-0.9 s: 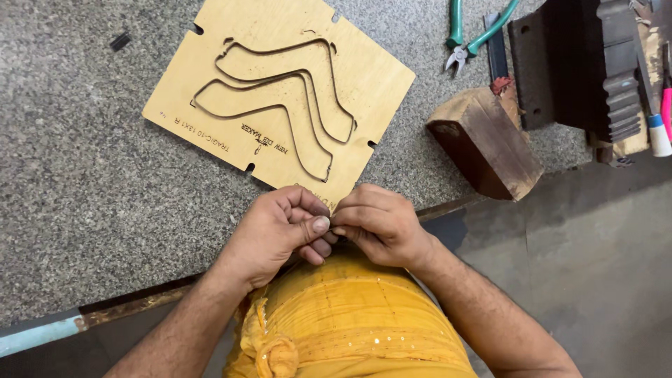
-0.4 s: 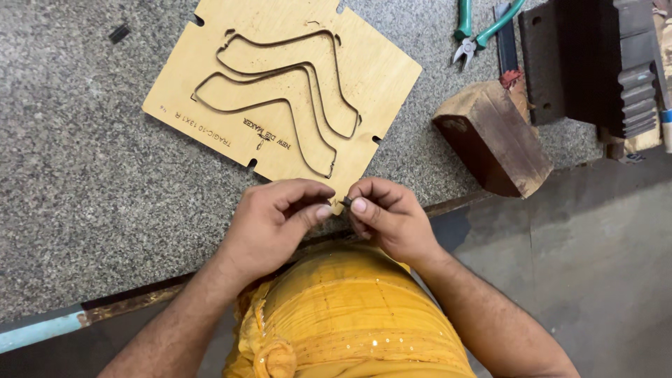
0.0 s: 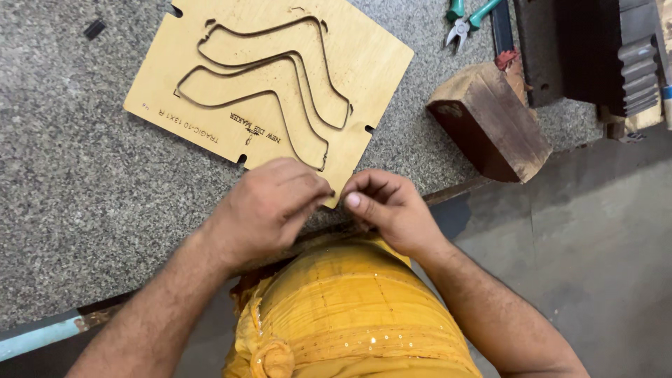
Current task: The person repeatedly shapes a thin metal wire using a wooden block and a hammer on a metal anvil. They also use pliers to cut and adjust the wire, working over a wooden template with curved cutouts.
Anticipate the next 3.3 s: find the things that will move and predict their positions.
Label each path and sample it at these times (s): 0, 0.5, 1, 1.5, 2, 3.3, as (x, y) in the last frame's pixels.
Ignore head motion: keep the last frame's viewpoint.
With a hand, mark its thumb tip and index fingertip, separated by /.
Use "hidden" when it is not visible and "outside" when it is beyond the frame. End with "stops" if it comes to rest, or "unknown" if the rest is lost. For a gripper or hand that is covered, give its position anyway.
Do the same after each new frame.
small thin metal strip: hidden hidden hidden (351, 155) hidden (637, 105)
left hand: (322, 201)/(323, 191) (305, 166)/(314, 163) (296, 168)/(313, 165) (342, 161)/(350, 143) (573, 123)/(581, 107) (636, 111)/(636, 92)
right hand: (351, 198)/(346, 197) (384, 177)/(383, 172) (381, 177)/(381, 171) (424, 195)/(425, 184) (624, 106)/(633, 101) outside

